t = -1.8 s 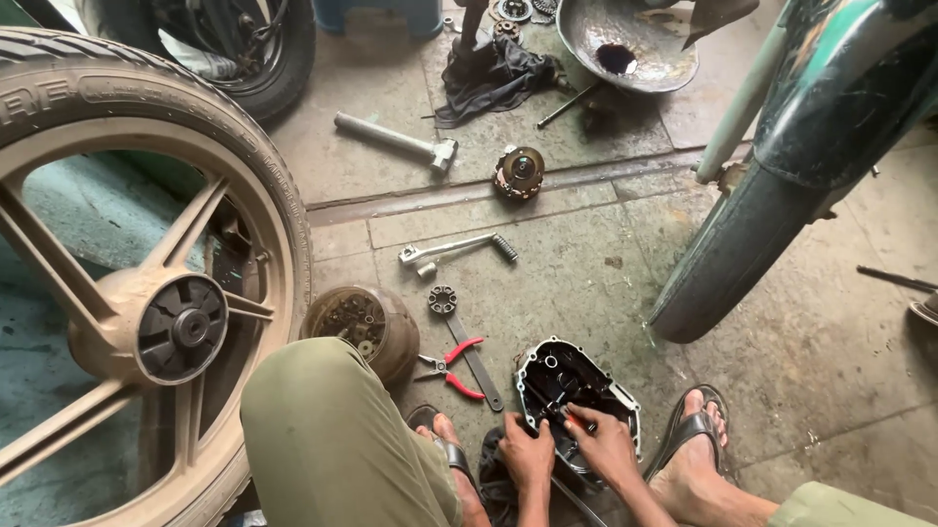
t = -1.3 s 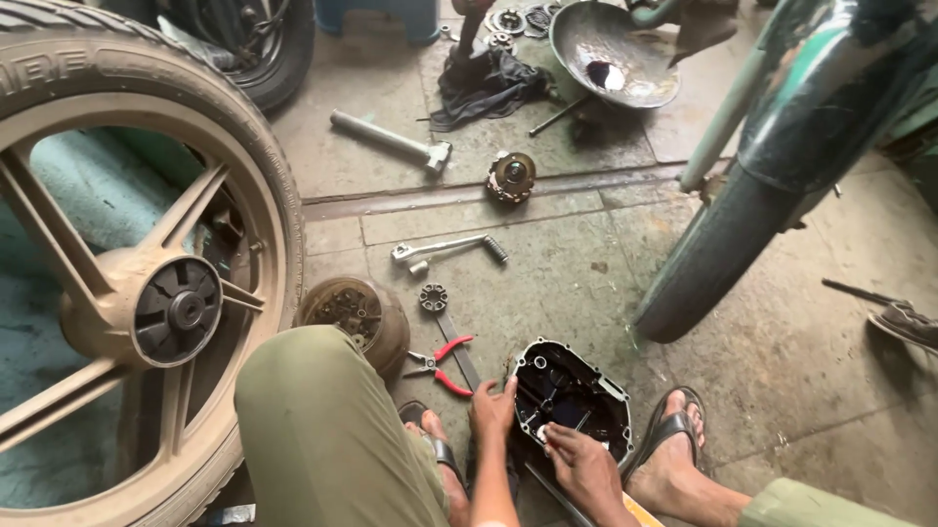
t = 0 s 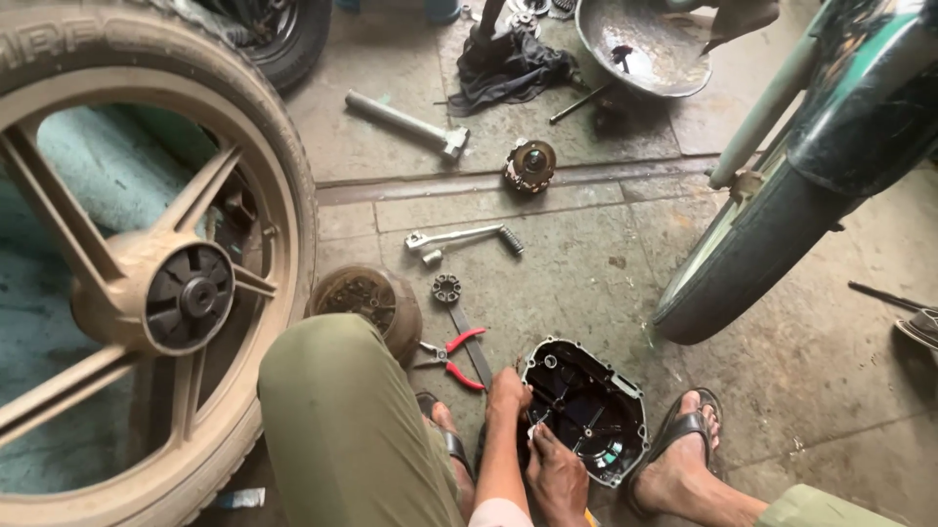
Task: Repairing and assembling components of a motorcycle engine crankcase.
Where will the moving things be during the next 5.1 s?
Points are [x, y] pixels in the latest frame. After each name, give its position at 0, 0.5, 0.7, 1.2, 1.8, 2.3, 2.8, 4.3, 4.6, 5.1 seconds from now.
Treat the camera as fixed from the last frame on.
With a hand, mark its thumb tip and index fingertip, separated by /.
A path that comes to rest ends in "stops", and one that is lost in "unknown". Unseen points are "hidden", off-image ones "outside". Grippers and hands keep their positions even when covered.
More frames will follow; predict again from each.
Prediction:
black crankcase cover: [583, 410] [584, 410] [583, 409] [580, 413] [582, 412] [583, 413] [574, 409] [565, 371] [551, 376] [537, 383]
orange and yellow hacksaw blade: [586, 512] [594, 506] [597, 506] [601, 508] [605, 510] [589, 516] hidden [595, 434] [590, 432] [604, 462]
left hand: [530, 387]/[517, 384] [529, 388]/[517, 387] [530, 388]/[517, 386] [528, 396]/[516, 391] [529, 397]/[516, 404] [530, 400]/[517, 406] [514, 404]/[512, 406] [557, 339]/[536, 275] [527, 317]/[535, 305] [516, 310]/[526, 305]
right hand: [533, 444]/[536, 431] [536, 448]/[535, 429] [535, 446]/[537, 429] [540, 442]/[541, 422] [535, 452]/[536, 432] [532, 449]/[535, 435] [548, 422]/[559, 408] [584, 423]/[594, 414] [581, 418]/[592, 412] [579, 422]/[582, 415]

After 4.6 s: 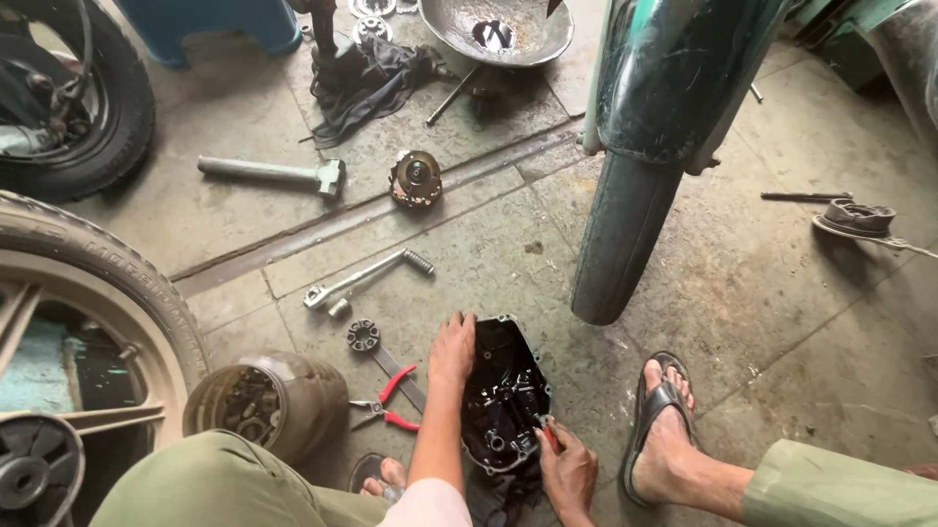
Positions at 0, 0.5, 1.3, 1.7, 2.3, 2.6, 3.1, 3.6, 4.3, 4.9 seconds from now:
black crankcase cover: [504, 392] [493, 402] stops
orange and yellow hacksaw blade: [554, 442] [576, 469] [591, 471] [589, 474] [592, 470] [591, 464] [570, 454] [568, 448] [558, 420] [581, 377]
left hand: [464, 338]/[469, 322] [451, 333]/[461, 323] [443, 338]/[447, 333] [444, 337]/[448, 333] [450, 333]/[456, 330] [450, 334]/[455, 330] [451, 339]/[456, 328] [444, 343]/[450, 337] [442, 344]/[447, 339] [437, 350]/[442, 342]
right hand: [541, 431]/[552, 419] [542, 433]/[545, 423] [544, 414]/[549, 402] [545, 414]/[552, 401] [545, 414]/[547, 402] [543, 412]/[558, 403] [544, 422]/[547, 410] [543, 411]/[544, 400] [541, 405]/[550, 385] [567, 364]/[574, 350]

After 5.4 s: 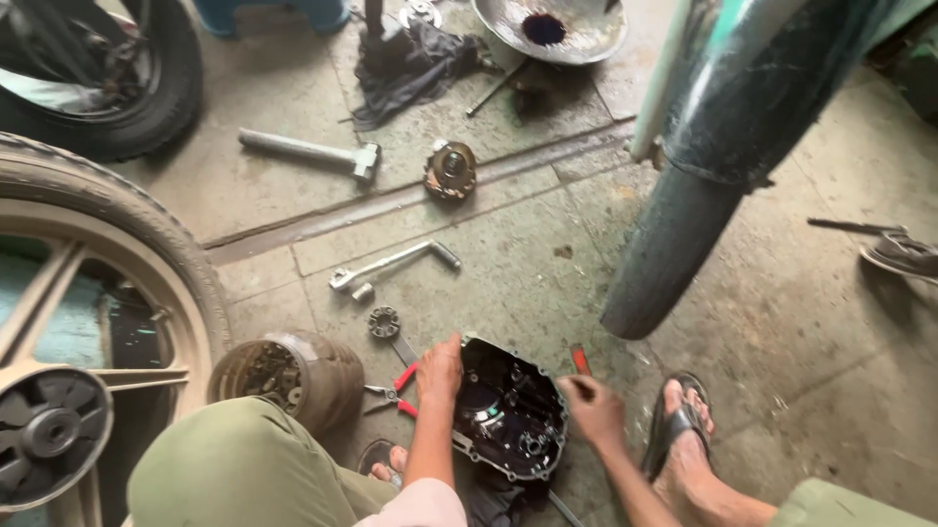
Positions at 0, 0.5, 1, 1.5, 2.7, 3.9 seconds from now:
black crankcase cover: [509, 408] [507, 408] [507, 406] [509, 418] [513, 415] [516, 437]
orange and yellow hacksaw blade: [585, 370] [585, 370] [602, 430] [595, 429] stops
left hand: [449, 351]/[453, 345] [445, 355]/[448, 349] [441, 361]/[444, 354] [438, 388]/[432, 379] [471, 366]/[465, 348] [521, 319]/[497, 293]
right hand: [563, 382]/[569, 375] [557, 380]/[559, 376] [588, 373]/[610, 352] [592, 430]/[608, 419] [583, 466]/[583, 459] [606, 403]/[608, 421]

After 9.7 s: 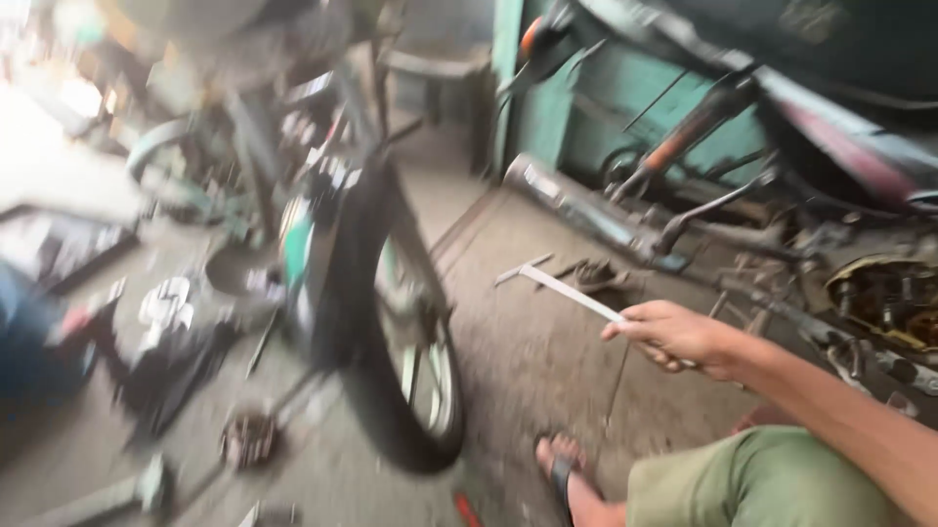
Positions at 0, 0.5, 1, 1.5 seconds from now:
silver T-handle wrench: [594, 305] [499, 481] outside outside

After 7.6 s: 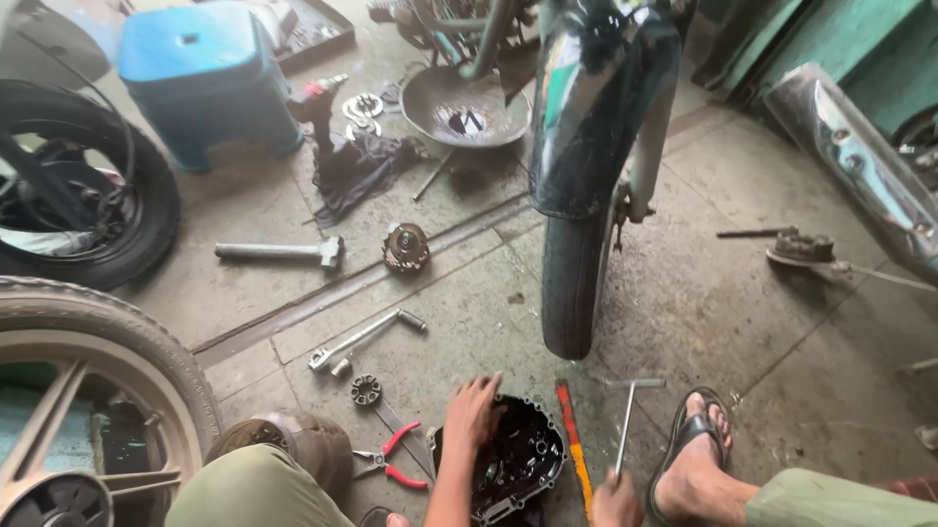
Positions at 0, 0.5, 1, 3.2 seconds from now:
orange and yellow hacksaw blade: [576, 451] [576, 451] [576, 451] [589, 515]
silver T-handle wrench: [623, 436] [627, 401] [621, 387] [604, 415]
left hand: [501, 410]/[495, 375] [502, 397]/[496, 399] [502, 391]/[498, 394] unknown
right hand: [614, 469]/[617, 471] [620, 425]/[625, 430] [599, 422]/[605, 411] [500, 504]/[489, 487]

